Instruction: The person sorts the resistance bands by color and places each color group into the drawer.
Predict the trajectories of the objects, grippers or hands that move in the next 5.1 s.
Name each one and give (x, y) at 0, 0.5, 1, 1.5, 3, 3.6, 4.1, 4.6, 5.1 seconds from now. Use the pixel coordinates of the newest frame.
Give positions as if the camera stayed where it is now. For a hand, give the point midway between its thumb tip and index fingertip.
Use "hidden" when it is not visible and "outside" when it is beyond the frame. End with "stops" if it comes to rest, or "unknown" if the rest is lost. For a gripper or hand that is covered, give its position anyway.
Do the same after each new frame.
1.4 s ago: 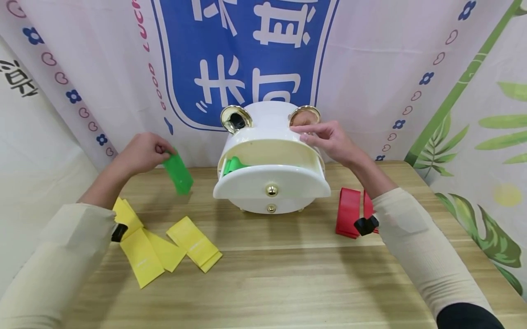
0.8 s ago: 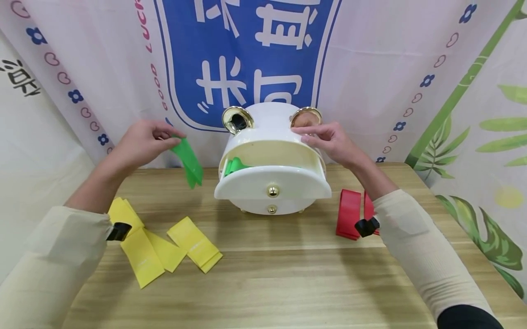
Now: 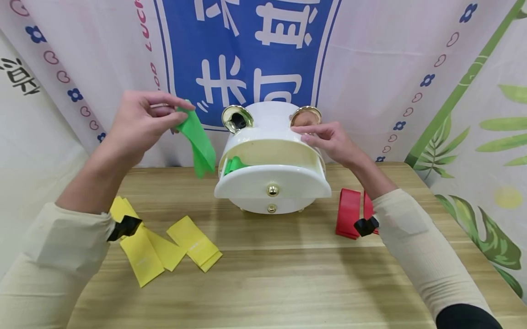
green resistance band: (198, 140) (204, 125) (236, 129) (275, 133) (313, 146) (283, 155) (266, 160) stops
left hand: (184, 112) (185, 91) (220, 90) (267, 102) (308, 122) (266, 139) (247, 149) (238, 157) (227, 146)

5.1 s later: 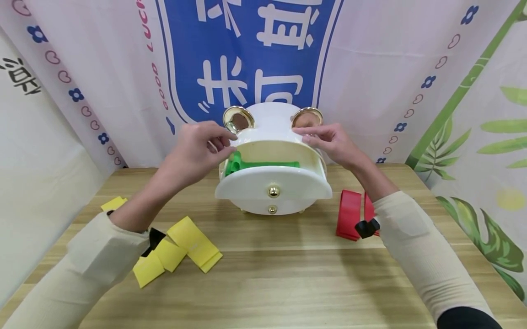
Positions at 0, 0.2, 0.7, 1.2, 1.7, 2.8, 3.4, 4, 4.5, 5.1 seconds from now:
white arched drawer with gold knob: (273, 182) (273, 182) (275, 182) (276, 178) (273, 160) stops
white rectangular drawer with gold knob: hidden hidden hidden hidden (277, 189) (277, 188) (274, 197) (273, 204) stops
left hand: (229, 146) (230, 150) (267, 195) (272, 190) (271, 167) (272, 193) (273, 213) (273, 226) (273, 229) (263, 229)

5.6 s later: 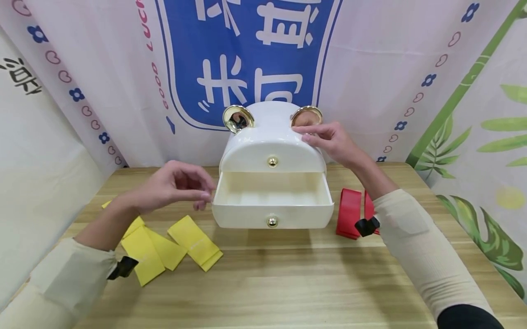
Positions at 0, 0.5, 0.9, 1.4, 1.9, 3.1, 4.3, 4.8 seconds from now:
yellow resistance band: (133, 224) (133, 224) (133, 224) (126, 215) (128, 216) (129, 211) (142, 178) (163, 176)
left hand: (203, 196) (160, 172) (129, 182) (109, 201) (108, 201) (111, 195) (120, 153) (144, 155)

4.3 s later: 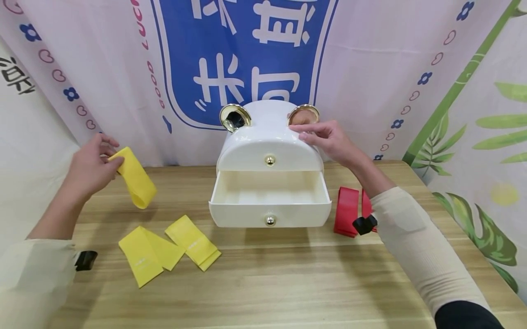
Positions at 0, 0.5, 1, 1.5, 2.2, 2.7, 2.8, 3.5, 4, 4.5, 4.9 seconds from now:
yellow resistance band: (137, 177) (159, 175) (165, 170) (178, 164) (198, 161) (222, 163) (229, 164) (264, 172) (291, 178) (307, 183) (290, 193)
left hand: (116, 153) (140, 155) (150, 147) (161, 140) (178, 128) (204, 132) (211, 134) (255, 149) (284, 160) (297, 169) (275, 185)

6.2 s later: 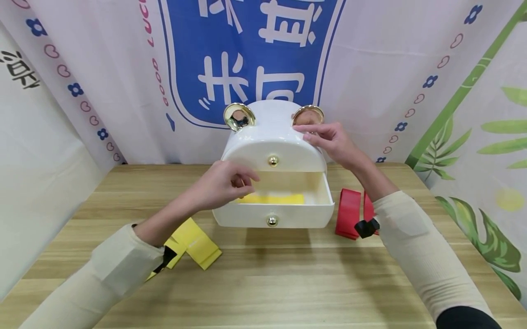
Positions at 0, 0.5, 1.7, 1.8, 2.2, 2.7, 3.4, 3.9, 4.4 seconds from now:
yellow resistance band: (197, 242) (197, 242) (197, 242) (197, 242) (194, 242) (194, 241) (194, 222) (189, 201) (185, 184)
left hand: (249, 187) (205, 166) (182, 210) (181, 212) (178, 218) (178, 220) (178, 200) (179, 178) (170, 163)

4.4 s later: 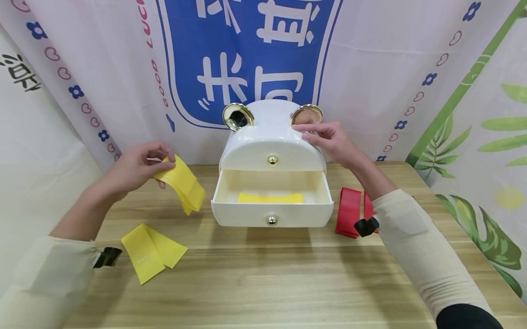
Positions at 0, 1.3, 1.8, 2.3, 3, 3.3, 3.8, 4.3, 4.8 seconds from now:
yellow resistance band: (184, 184) (215, 149) (255, 157) (296, 170) (284, 187) (278, 191) (266, 195) (260, 197) (260, 197)
left hand: (170, 163) (196, 131) (241, 141) (288, 152) (273, 174) (262, 180) (248, 186) (216, 172) (161, 187)

